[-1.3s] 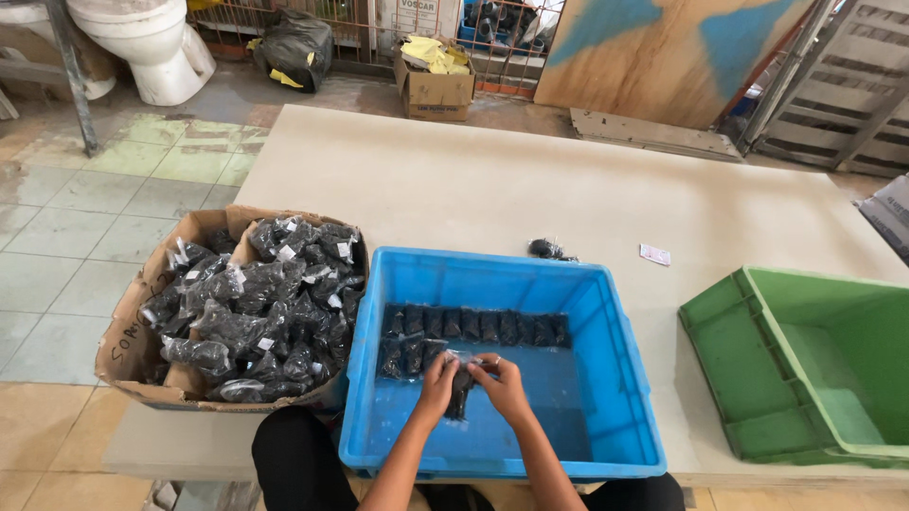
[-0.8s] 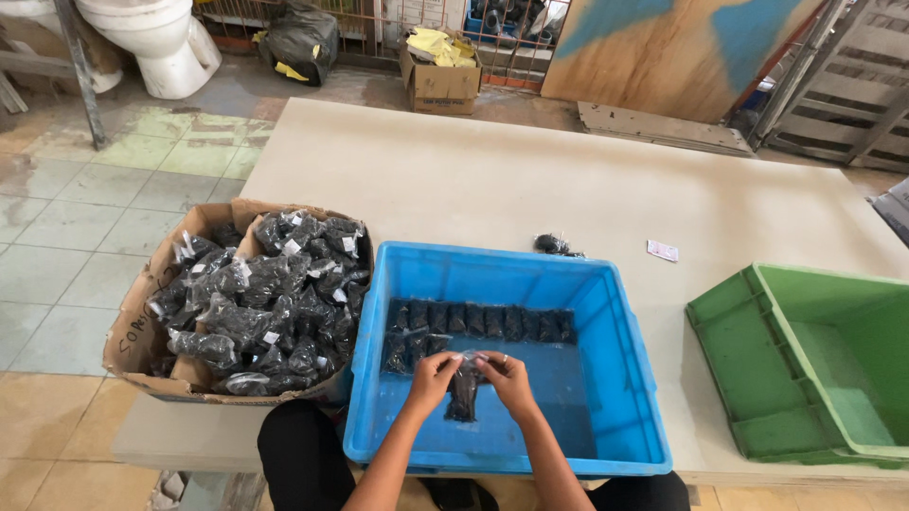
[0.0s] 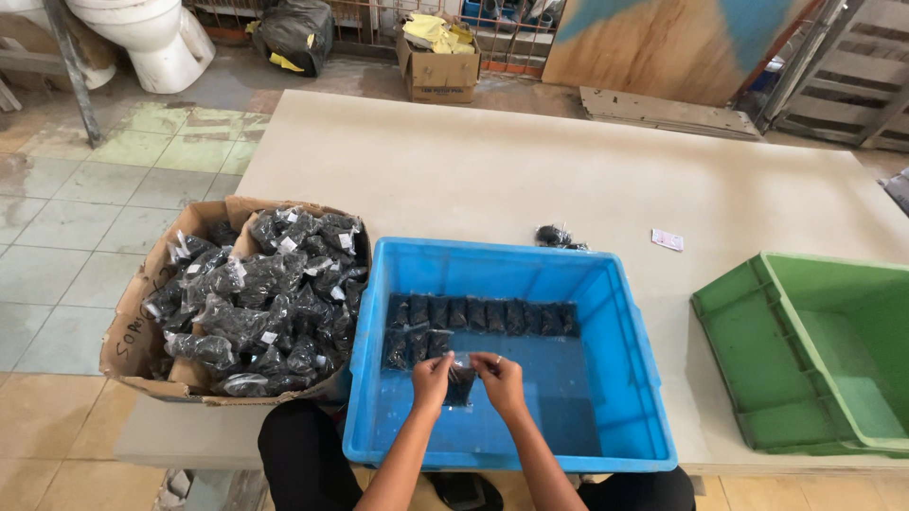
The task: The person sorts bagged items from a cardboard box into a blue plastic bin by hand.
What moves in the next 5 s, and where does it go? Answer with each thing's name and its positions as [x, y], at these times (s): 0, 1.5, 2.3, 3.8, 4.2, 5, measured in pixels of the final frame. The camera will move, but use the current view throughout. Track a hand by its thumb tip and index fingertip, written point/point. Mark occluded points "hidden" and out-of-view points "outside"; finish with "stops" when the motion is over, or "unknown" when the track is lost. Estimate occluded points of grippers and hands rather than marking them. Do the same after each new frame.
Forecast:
clear plastic bag of black parts: [459, 380] [460, 398] [463, 370] [471, 357] [458, 352] [463, 384]
left hand: [456, 353]/[458, 375] [464, 371]/[456, 388] [461, 350]/[460, 356] [487, 361]/[468, 348] [480, 359]/[461, 335] [468, 358]/[465, 370]
right hand: [473, 367]/[469, 361] [461, 382]/[462, 388] [468, 374]/[459, 372] [465, 385]/[477, 372] [481, 379]/[472, 347] [471, 373]/[471, 360]

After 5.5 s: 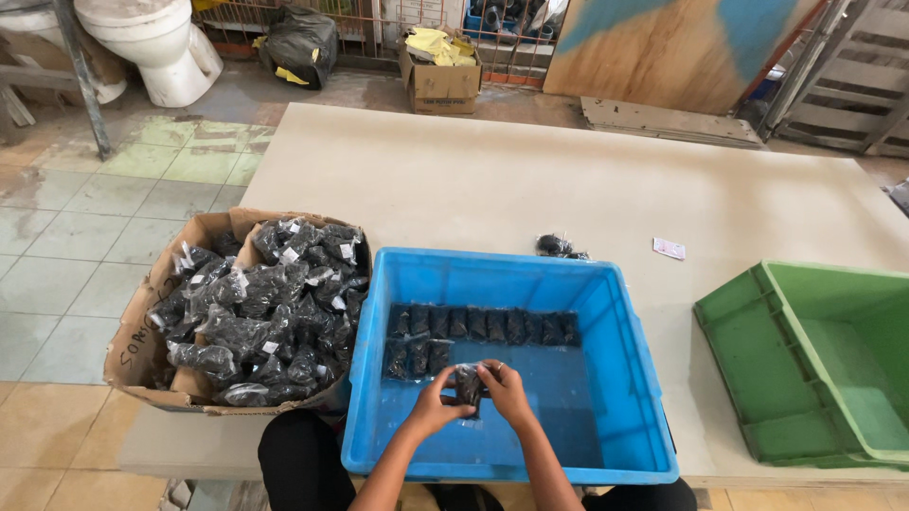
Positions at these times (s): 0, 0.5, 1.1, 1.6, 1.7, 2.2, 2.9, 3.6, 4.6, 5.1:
clear plastic bag of black parts: [467, 387] [464, 387] [467, 387] [464, 387] [464, 390] [468, 366] [466, 353] stops
left hand: [479, 415]/[463, 372] [485, 424]/[466, 377] [482, 426]/[464, 372] [479, 420]/[464, 380] [479, 421]/[464, 380] [487, 387]/[471, 354] [481, 357]/[471, 352] [462, 403]/[457, 355] [329, 345]/[322, 332] [329, 355]/[323, 344]
right hand: [479, 375]/[474, 374] [481, 372]/[476, 370] [466, 398]/[487, 350] [464, 397]/[470, 374] [463, 398]/[471, 379] [472, 381]/[478, 350] [458, 364]/[471, 328] [445, 398]/[472, 344] [337, 335]/[341, 335] [333, 334]/[321, 315]

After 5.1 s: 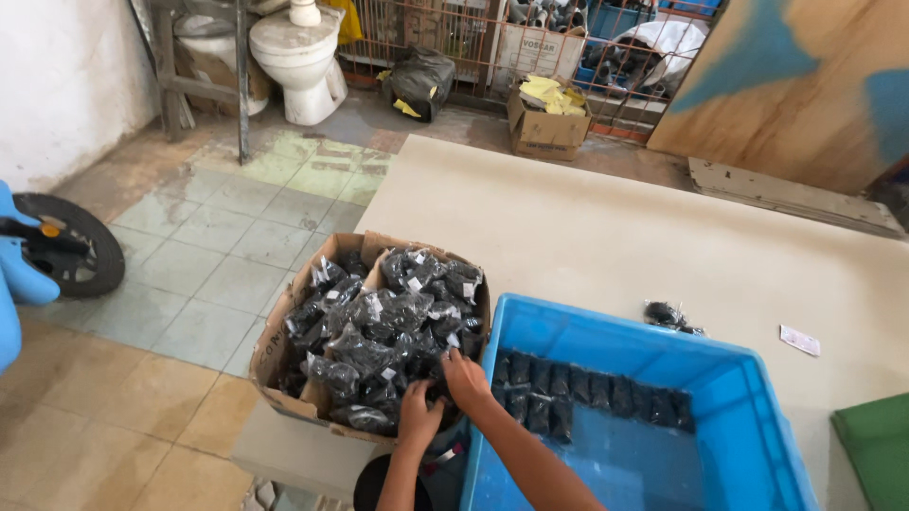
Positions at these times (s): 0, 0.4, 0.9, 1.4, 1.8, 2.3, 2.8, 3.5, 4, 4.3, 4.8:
clear plastic bag of black parts: [438, 383] [496, 383] [616, 445] [602, 463] [604, 459] [606, 457] [599, 462] [600, 442] [602, 445] [600, 450] [595, 453]
left hand: [447, 399]/[439, 385] [481, 380]/[479, 359] [615, 422]/[619, 424] [608, 441]/[607, 447] [611, 443]/[609, 447] [609, 438]/[609, 449] [607, 441]/[605, 449] [614, 475]/[605, 452] [609, 476]/[600, 461] [611, 482]/[598, 455] [605, 478]/[589, 483]
right hand: [451, 376]/[442, 355] [524, 377]/[519, 380] [639, 443]/[635, 421] [617, 456]/[610, 454] [619, 453]/[612, 449] [625, 448]/[614, 447] [612, 456]/[613, 471] [607, 451]/[595, 450] [608, 458]/[599, 446] [602, 458]/[603, 445] [603, 460]/[598, 456]

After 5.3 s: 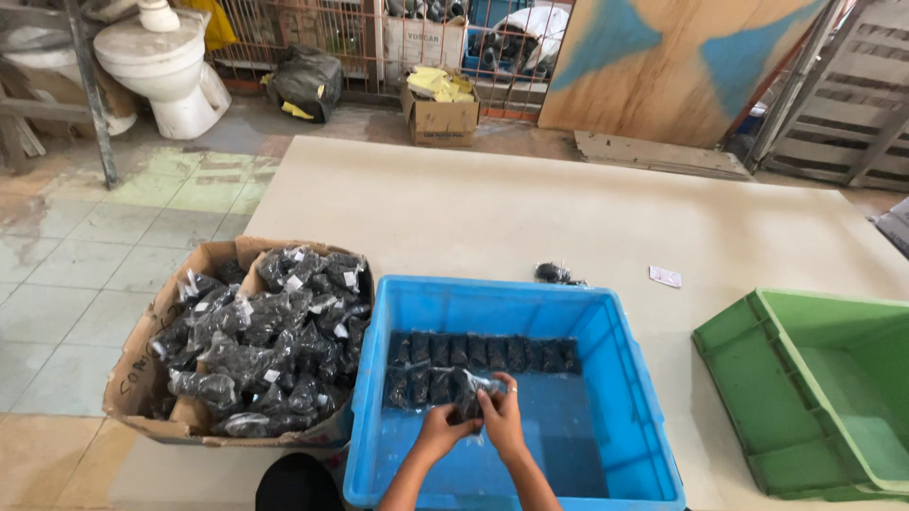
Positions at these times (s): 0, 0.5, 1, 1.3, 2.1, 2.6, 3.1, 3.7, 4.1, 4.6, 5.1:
clear plastic bag of black parts: [473, 396] [474, 407] [474, 380] [478, 375] [465, 405] [464, 404] [437, 374] [465, 377] [462, 378] [451, 393] [470, 401]
left hand: [490, 425]/[482, 424] [487, 433]/[477, 426] [479, 406]/[476, 399] [471, 389]/[469, 392] [488, 421]/[475, 400] [481, 416]/[462, 396] [445, 364]/[445, 367] [474, 381]/[471, 372] [473, 388]/[471, 382] [455, 391]/[459, 387] [472, 442]/[464, 392]
right hand: [481, 395]/[491, 380] [483, 403]/[479, 396] [474, 412]/[470, 395] [482, 410]/[476, 392] [469, 432]/[470, 408] [472, 434]/[475, 415] [446, 409]/[445, 392] [474, 406]/[480, 381] [473, 418]/[476, 392] [457, 412]/[455, 402] [472, 413]/[476, 418]

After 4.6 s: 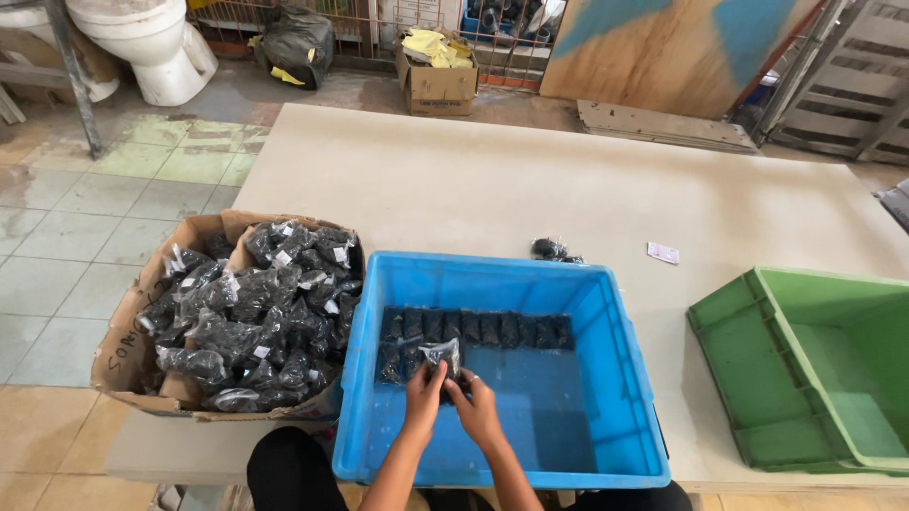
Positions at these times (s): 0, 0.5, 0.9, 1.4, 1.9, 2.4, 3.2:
clear plastic bag of black parts: [443, 368] [463, 375] [489, 364] [478, 363] stops
left hand: [446, 367]/[451, 363] [464, 416]/[457, 366] [501, 385]/[491, 347] [489, 380]/[480, 349] [478, 397]/[466, 362] [391, 340]/[391, 331] [280, 358]/[287, 347]
right hand: [448, 387]/[447, 377] [464, 388]/[469, 392] [480, 389]/[501, 342] [471, 377]/[487, 339] [469, 386]/[497, 348] [404, 334]/[422, 297] [270, 365]/[271, 360]

